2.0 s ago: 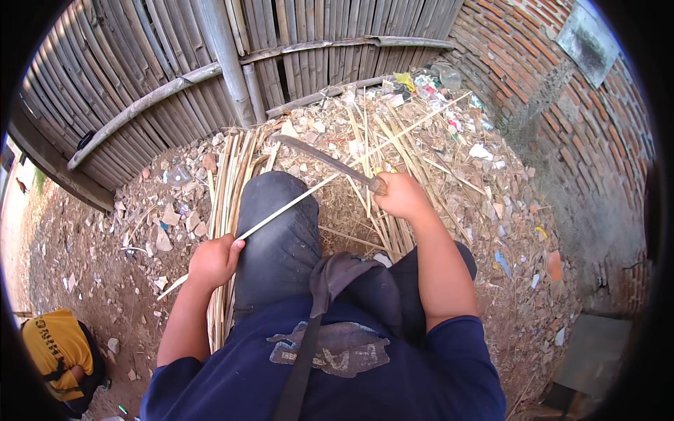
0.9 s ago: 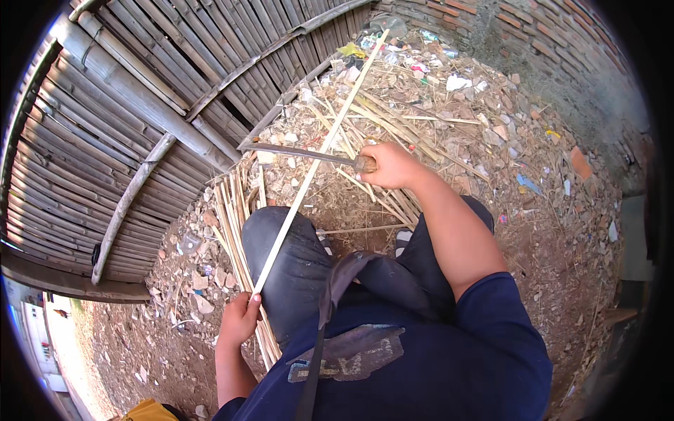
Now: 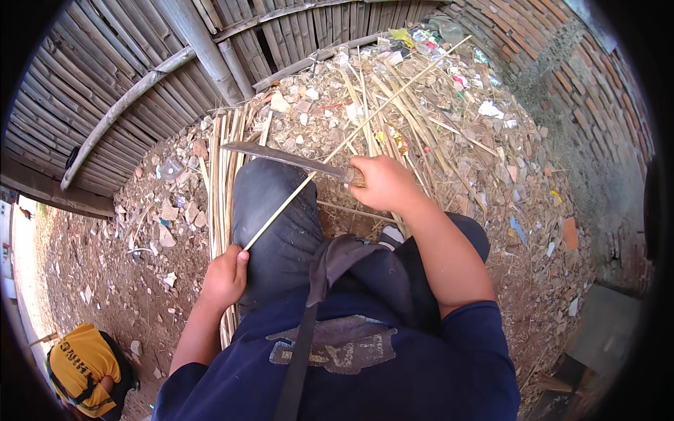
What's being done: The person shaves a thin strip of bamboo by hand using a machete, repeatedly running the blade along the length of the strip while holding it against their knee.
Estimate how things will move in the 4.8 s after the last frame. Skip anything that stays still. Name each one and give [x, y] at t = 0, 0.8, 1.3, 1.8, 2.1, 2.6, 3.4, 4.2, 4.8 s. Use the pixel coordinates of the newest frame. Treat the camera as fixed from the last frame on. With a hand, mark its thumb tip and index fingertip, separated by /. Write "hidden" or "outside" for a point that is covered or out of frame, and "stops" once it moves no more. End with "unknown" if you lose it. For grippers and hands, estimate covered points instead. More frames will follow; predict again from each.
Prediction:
machete with wooden handle: [295, 160] [306, 155] [351, 117] [356, 115] [321, 152] [383, 102] [352, 152] [352, 154] [407, 95]
long thin bamboo strip: [329, 159] [323, 175] [312, 176] [314, 175] [318, 176] [324, 173] [347, 169] [354, 161] [359, 145]
right hand: [353, 189]/[358, 172] [366, 181]/[365, 166] [377, 161]/[377, 156] [382, 161]/[385, 154] [367, 182]/[371, 175] [393, 146]/[397, 138] [416, 163]/[424, 153] [417, 168]/[421, 157] [433, 149]/[435, 142]

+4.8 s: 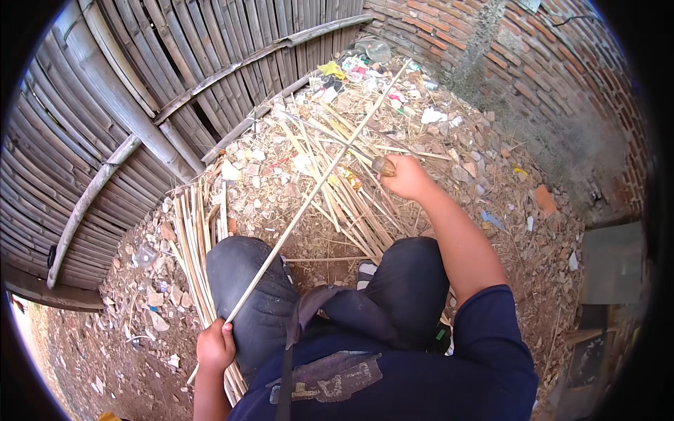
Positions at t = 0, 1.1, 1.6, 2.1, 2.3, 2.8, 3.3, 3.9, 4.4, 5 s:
machete with wooden handle: [339, 141] [282, 190] [272, 228] [281, 198] [316, 150] [299, 167] [306, 175] [272, 231] [268, 238] [292, 169]
long thin bamboo strip: [307, 202] [284, 231] [290, 224] [282, 217] [287, 217] [286, 218] [283, 223] [289, 219] [285, 222] [282, 222]
right hand: [377, 186]/[378, 178] [345, 201]/[345, 193] [335, 214]/[334, 204] [337, 210]/[338, 204] [350, 188]/[350, 180] [339, 199]/[340, 192] [340, 204]/[340, 198] [332, 225]/[333, 215] [328, 219]/[329, 211] [334, 202]/[338, 196]

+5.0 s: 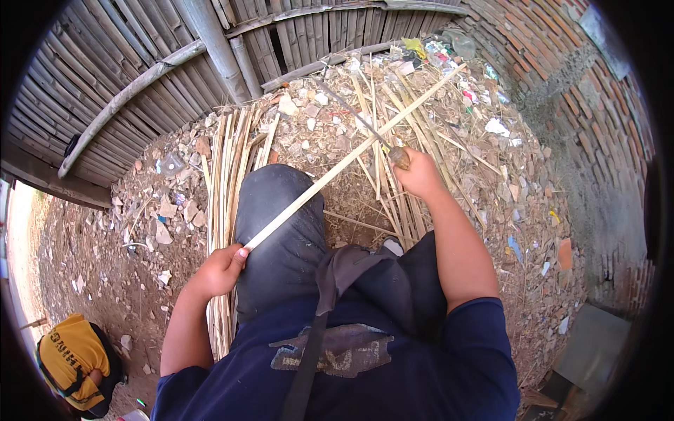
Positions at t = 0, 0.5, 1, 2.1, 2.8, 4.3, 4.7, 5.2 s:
machete with wooden handle: [362, 121] [359, 120] [335, 137] [356, 116] [329, 149] [408, 89] [342, 140] [399, 107]
long thin bamboo strip: [337, 168] [336, 166] [334, 163] [312, 167] [315, 180] [330, 162] [317, 160] [312, 172]
left hand: [246, 250]/[241, 265] [246, 250]/[241, 265] [246, 251]/[240, 266] [198, 275]/[195, 295] [196, 259]/[190, 260] [207, 254]/[198, 247] [221, 248]/[211, 255] [208, 249]/[201, 255]
right hand: [394, 168]/[399, 164] [392, 169]/[395, 164] [383, 174]/[389, 165] [396, 169]/[400, 164] [386, 183]/[384, 174] [418, 152]/[420, 143] [402, 174]/[402, 165] [419, 163]/[419, 156]

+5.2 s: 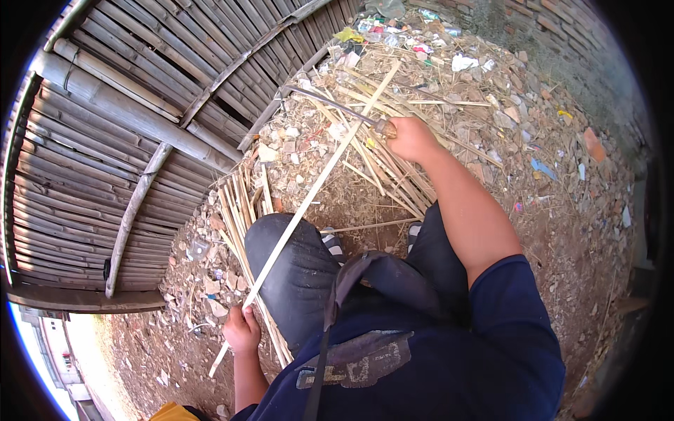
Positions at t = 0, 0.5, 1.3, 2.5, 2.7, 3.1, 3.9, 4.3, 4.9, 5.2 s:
machete with wooden handle: [341, 107] [248, 260] [315, 322] hidden hidden hidden hidden hidden [290, 194] [289, 186]
long thin bamboo strip: [305, 204] [306, 154] [289, 153] [282, 149] [280, 150] [278, 150] [276, 150] [278, 164] [304, 208] [299, 211]
left hand: [247, 308]/[244, 314] [247, 306]/[245, 309] [258, 289]/[245, 279] [255, 287]/[242, 275] [255, 287]/[241, 275] [254, 287]/[239, 275] [252, 290]/[236, 277] [246, 301]/[236, 294] [255, 308]/[253, 321] [256, 307]/[256, 320]
right hand: [389, 147]/[387, 140] [324, 219]/[329, 205] [301, 362]/[302, 331] [210, 384]/[210, 357] [210, 384]/[207, 359] [210, 380]/[203, 357] [214, 374]/[199, 354] [220, 346]/[209, 320] [358, 195]/[357, 181] [355, 200]/[351, 188]

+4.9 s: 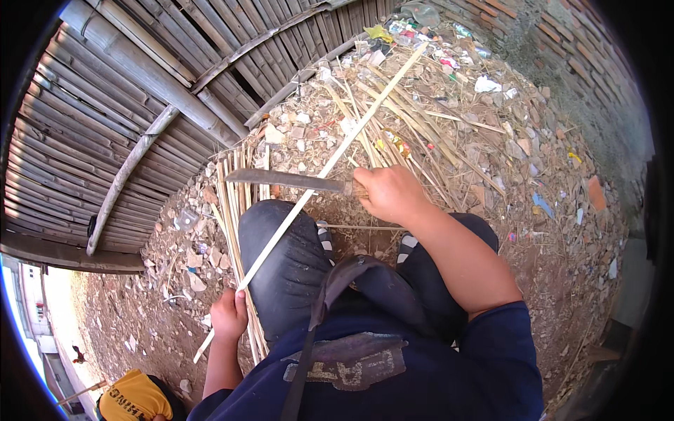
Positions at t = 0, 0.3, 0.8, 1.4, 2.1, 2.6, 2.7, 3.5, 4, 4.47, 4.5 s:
machete with wooden handle: [297, 181] [297, 173] [300, 173] [291, 193] [324, 138] [334, 142] [343, 129] [324, 150] [339, 125] [304, 178] [305, 182]
long thin bamboo strip: [306, 197] [301, 199] [300, 205] [299, 206] [298, 211] [299, 216] [298, 218] [298, 208] [294, 206] [294, 213] [293, 214]
left hand: [238, 290]/[233, 302] [240, 289]/[237, 303] [246, 291]/[243, 304] [247, 290]/[242, 304] [246, 289]/[240, 302] [248, 275]/[242, 283] [250, 274]/[243, 284] [256, 272]/[246, 284] stops
right hand: [366, 196]/[368, 182] [361, 201]/[360, 187] [362, 196]/[363, 181] [364, 196]/[364, 179] [381, 173]/[385, 162] [383, 179]/[387, 168] [388, 171]/[394, 160] [380, 182]/[383, 171] [387, 166]/[391, 156] [375, 188]/[377, 176] [375, 189]/[376, 177]

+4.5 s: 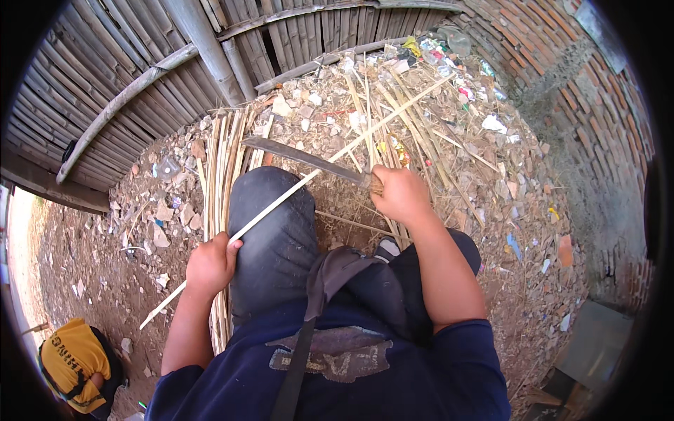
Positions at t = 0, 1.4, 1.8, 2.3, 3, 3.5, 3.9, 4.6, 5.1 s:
machete with wooden handle: [314, 161] [384, 110] [404, 117] [406, 116] [377, 109] [347, 147] [361, 133] [345, 152] [300, 177]
long thin bamboo strip: [294, 189] [301, 189] [303, 187] [302, 189] [301, 188] [295, 199] [290, 199] [280, 210] [301, 198]
left hand: [240, 241]/[225, 248] [242, 236]/[226, 242] [240, 236]/[224, 242] [240, 234]/[224, 241] [238, 240]/[221, 248] [225, 256]/[210, 267] [217, 261]/[206, 267] [236, 242]/[220, 253] [239, 244]/[225, 253]
right hand: [381, 186]/[385, 176] [406, 164]/[412, 156] [413, 166]/[418, 160] [412, 164]/[416, 154] [407, 168]/[416, 164] [386, 187]/[399, 173] [395, 176]/[408, 164] [392, 185]/[400, 176] [362, 200]/[369, 185]

